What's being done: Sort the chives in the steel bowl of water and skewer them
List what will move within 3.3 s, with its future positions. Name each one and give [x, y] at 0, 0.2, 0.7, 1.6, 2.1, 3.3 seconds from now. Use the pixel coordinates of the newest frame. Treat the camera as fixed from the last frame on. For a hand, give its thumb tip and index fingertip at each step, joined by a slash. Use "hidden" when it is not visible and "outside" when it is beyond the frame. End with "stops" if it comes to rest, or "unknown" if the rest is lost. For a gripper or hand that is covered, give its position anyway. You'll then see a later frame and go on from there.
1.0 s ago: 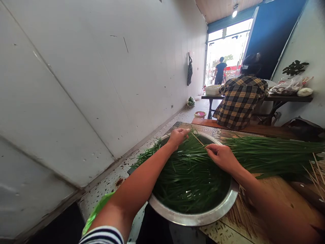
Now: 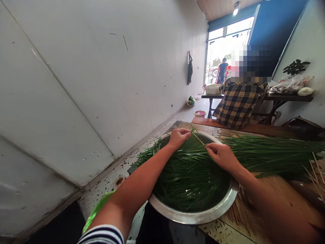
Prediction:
left hand: [191, 134]/[190, 133] [191, 134]/[191, 134] [190, 133]/[190, 133] [197, 138]/[198, 139] [189, 138]/[189, 138] [192, 137]/[192, 138]

